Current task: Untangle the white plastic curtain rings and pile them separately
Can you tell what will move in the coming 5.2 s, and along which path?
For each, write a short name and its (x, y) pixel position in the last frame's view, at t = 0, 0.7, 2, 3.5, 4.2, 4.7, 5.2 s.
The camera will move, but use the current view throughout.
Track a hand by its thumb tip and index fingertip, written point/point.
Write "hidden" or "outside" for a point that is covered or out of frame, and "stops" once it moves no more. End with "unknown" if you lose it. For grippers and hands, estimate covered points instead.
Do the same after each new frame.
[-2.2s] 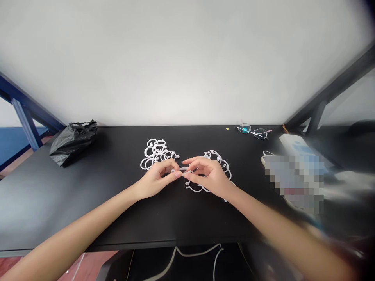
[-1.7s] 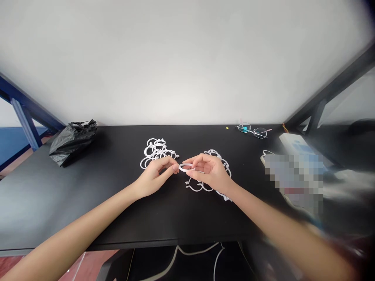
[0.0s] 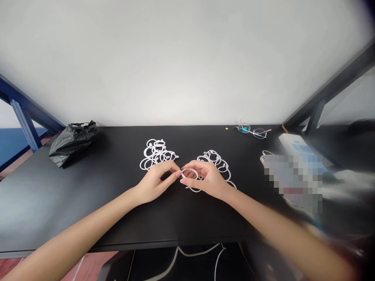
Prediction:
white plastic curtain ring: (190, 175) (189, 171) (187, 166) hidden hidden hidden hidden
white plastic curtain ring: (196, 186) (196, 186) (196, 186) (196, 183) (187, 163) (189, 166) (189, 168)
left hand: (180, 172)/(179, 178) (179, 171)/(181, 173) (175, 172)/(182, 171) (189, 191)/(190, 187) (180, 170)/(183, 167) (181, 171)/(181, 174) (181, 173)/(179, 178)
right hand: (182, 185)/(182, 174) (183, 181)/(181, 164) (184, 175)/(184, 156) (197, 163)/(190, 163) (188, 170)/(187, 161) (186, 175)/(185, 158) (186, 175)/(185, 162)

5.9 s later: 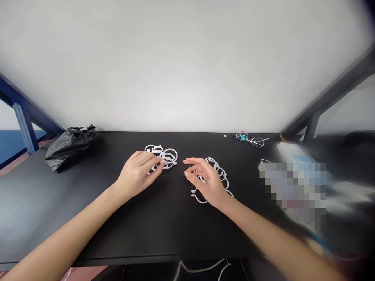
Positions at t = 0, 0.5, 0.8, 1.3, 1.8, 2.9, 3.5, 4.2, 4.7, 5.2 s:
white plastic curtain ring: (170, 156) (159, 158) hidden hidden hidden hidden hidden hidden hidden hidden
white plastic curtain ring: (201, 195) (201, 195) (201, 195) (189, 192) (185, 178) (170, 160) hidden hidden hidden hidden
white plastic curtain ring: hidden (192, 175) (192, 175) (192, 175) (192, 175) (192, 175) (192, 175) (189, 179) (183, 180) (184, 186)
left hand: (163, 165)/(163, 165) (156, 158)/(148, 164) (166, 170)/(162, 175) (183, 202)/(190, 203) (180, 187)/(181, 183) (163, 166)/(161, 170) (167, 172)/(161, 181) (174, 185)/(175, 188) (177, 186)/(180, 168) (180, 194)/(185, 182)
right hand: (186, 174)/(185, 162) (191, 169)/(188, 163) (194, 167)/(190, 163) (199, 163)/(193, 164) (182, 181)/(180, 174) (189, 170)/(185, 162) (193, 168)/(189, 165) (191, 174)/(185, 175) (186, 175)/(183, 170) (183, 173)/(180, 169)

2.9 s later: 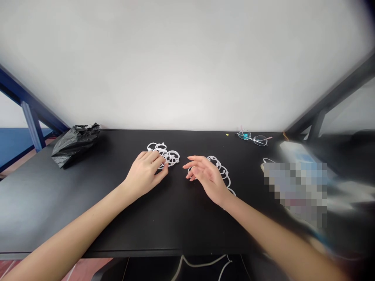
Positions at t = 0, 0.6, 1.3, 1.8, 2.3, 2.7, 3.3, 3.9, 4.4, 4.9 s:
white plastic curtain ring: (194, 173) (194, 173) (191, 176) (186, 177) (186, 183) (185, 174) (183, 175) (180, 178) (178, 177) (175, 175)
left hand: (166, 164)/(164, 167) (170, 170)/(164, 179) (177, 183)/(178, 185) (179, 183)/(182, 166) (183, 191)/(187, 179) (179, 183)/(179, 183) (179, 184)/(178, 183) (184, 185)/(187, 171) (182, 181)/(187, 174) (179, 179)/(179, 168)
right hand: (192, 168)/(187, 160) (196, 166)/(191, 162) (193, 172)/(187, 172) (189, 172)/(185, 167) (185, 171)/(182, 167) (188, 168)/(179, 166) (191, 169)/(180, 167) (188, 173)/(187, 175) (189, 173)/(183, 173) (190, 172)/(185, 168)

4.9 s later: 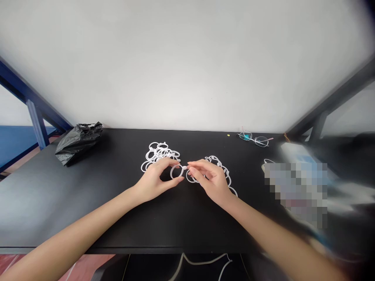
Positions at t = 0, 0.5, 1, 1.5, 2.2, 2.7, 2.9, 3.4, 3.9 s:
white plastic curtain ring: (192, 176) (192, 176) (193, 176) (188, 171) (187, 169) (188, 170) (187, 171) (179, 167) hidden
white plastic curtain ring: hidden hidden hidden hidden (192, 175) (192, 175) (193, 174) (194, 171) (184, 173)
left hand: (181, 177)/(180, 166) (170, 167)/(174, 157) (172, 168)/(174, 157) (178, 175)/(183, 167) (181, 182)/(187, 176) (180, 178)/(184, 177) (177, 174)/(182, 172) (171, 168)/(176, 168) (175, 173)/(181, 171)
right hand: (192, 170)/(186, 166) (194, 168)/(190, 164) (189, 181)/(186, 176) (201, 166)/(192, 166) (191, 167)/(192, 166) (191, 166)/(189, 166) (193, 168)/(188, 164) (193, 176)/(196, 180) (185, 184)/(181, 165)

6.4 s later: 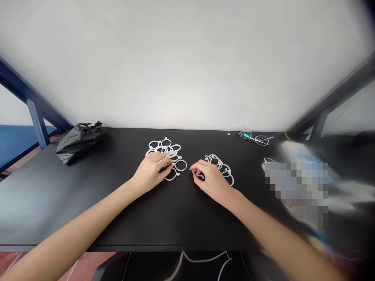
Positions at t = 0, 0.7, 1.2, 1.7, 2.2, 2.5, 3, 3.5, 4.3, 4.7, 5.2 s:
white plastic curtain ring: (200, 174) (186, 173) (181, 169) (177, 172) (178, 172) (177, 172) hidden hidden hidden hidden hidden
white plastic curtain ring: hidden hidden hidden hidden hidden hidden hidden hidden hidden (203, 167) (189, 177)
left hand: (172, 164)/(172, 166) (181, 169)/(180, 178) (176, 162)/(178, 171) (182, 179)/(186, 167) (181, 178)/(187, 167) (181, 179)/(186, 167) (174, 174)/(177, 163) (173, 172)/(180, 162) (173, 172)/(180, 163) (176, 173)/(183, 162) (182, 184)/(188, 176)
right hand: (197, 175)/(190, 174) (189, 171)/(190, 166) (190, 172)/(187, 168) (188, 173)/(186, 170) (189, 173)/(186, 173) (189, 173)/(187, 171) (199, 161)/(196, 156) (200, 169)/(196, 165) (209, 169)/(194, 165) (206, 161)/(196, 162) (187, 171)/(186, 171)

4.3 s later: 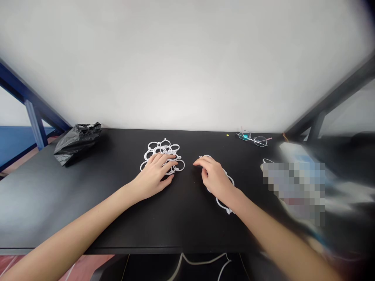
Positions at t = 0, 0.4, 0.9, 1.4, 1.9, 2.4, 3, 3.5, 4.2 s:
white plastic curtain ring: hidden (201, 168) (187, 178) (188, 172) (189, 177) (189, 175) (189, 176) (189, 176) (179, 165)
left hand: (172, 173)/(179, 165) (175, 174)/(182, 163) (181, 186)/(186, 178) (178, 176)/(182, 174) (178, 177)/(183, 172) (178, 176)/(182, 174) (178, 177)/(183, 174) (179, 177)/(184, 176) (173, 168)/(174, 169)
right hand: (208, 170)/(193, 167) (205, 162)/(194, 163) (186, 173)/(185, 173) (185, 182)/(182, 165) (182, 186)/(181, 171) (182, 185)/(182, 170) (182, 186)/(182, 171) (182, 186)/(182, 172) (187, 174)/(188, 159)

